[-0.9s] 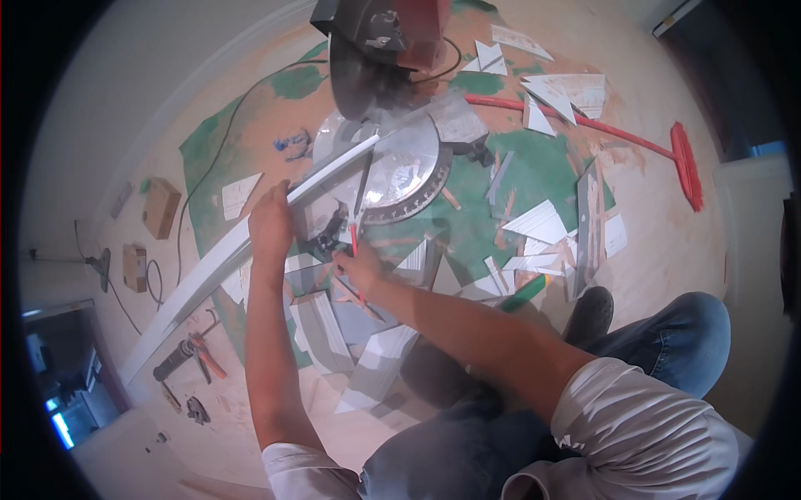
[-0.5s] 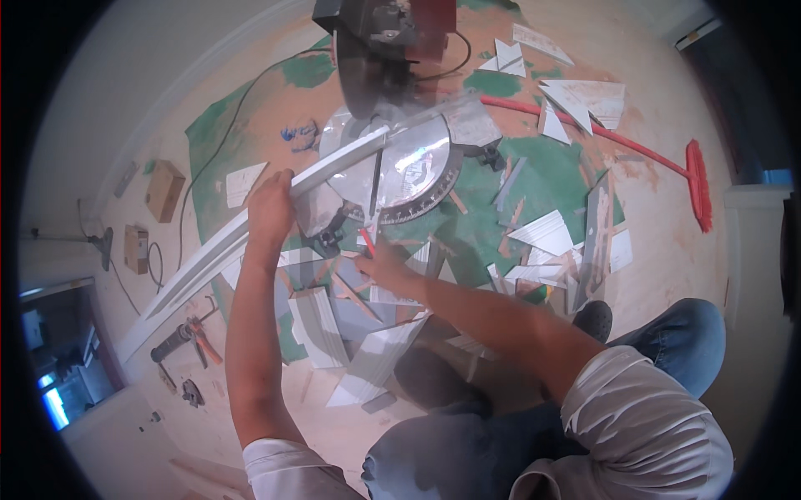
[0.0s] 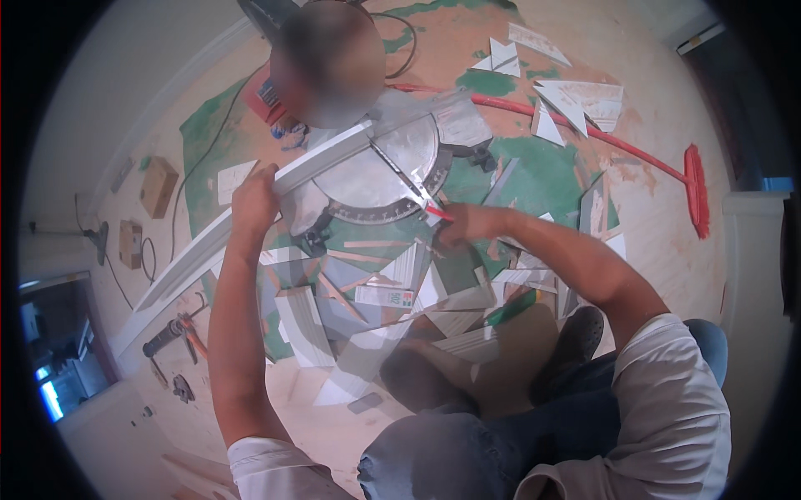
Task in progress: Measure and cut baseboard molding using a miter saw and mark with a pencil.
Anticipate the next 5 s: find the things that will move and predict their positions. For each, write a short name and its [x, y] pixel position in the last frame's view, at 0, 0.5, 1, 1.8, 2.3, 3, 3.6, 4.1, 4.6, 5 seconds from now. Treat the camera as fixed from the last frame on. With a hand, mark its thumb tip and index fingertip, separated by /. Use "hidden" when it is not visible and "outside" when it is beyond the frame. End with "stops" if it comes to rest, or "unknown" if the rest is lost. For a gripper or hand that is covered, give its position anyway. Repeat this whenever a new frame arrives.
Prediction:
red and black miter saw: [363, 137] [354, 138] [352, 139] [361, 138] [358, 140] [331, 135] [346, 138] [350, 138] stops
left hand: [269, 189]/[275, 173] [268, 188]/[273, 172] [274, 191]/[273, 168] [288, 187]/[276, 168] [286, 186]/[281, 165] [285, 181]/[287, 171] [287, 183]/[285, 170] [286, 185]/[283, 168] [282, 185]/[282, 168] [280, 186]/[282, 165]
right hand: [445, 242]/[449, 243] [480, 199]/[486, 177] [476, 193]/[482, 154] [474, 183]/[486, 160] [478, 186]/[485, 158] outside outside outside [367, 37]/[379, 32] [384, 60]/[393, 53]

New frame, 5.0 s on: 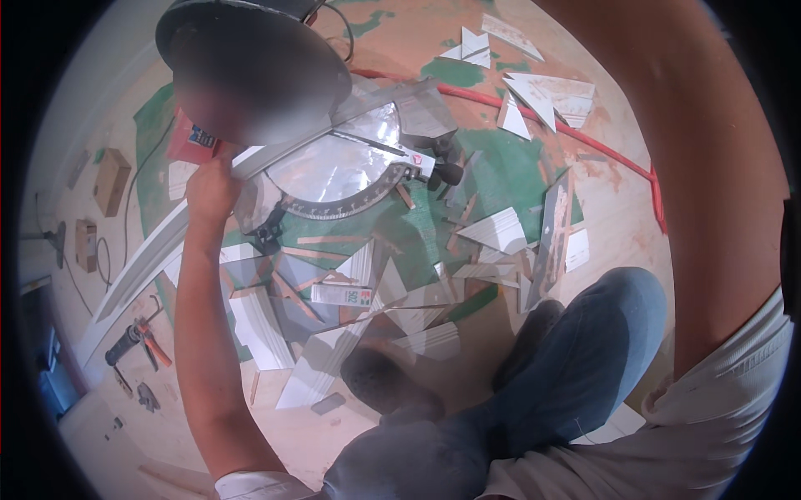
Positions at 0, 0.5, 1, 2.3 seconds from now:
right hand: [349, 43]/[359, 36] [348, 54]/[357, 44] [350, 58]/[358, 46] [333, 55]/[340, 39]

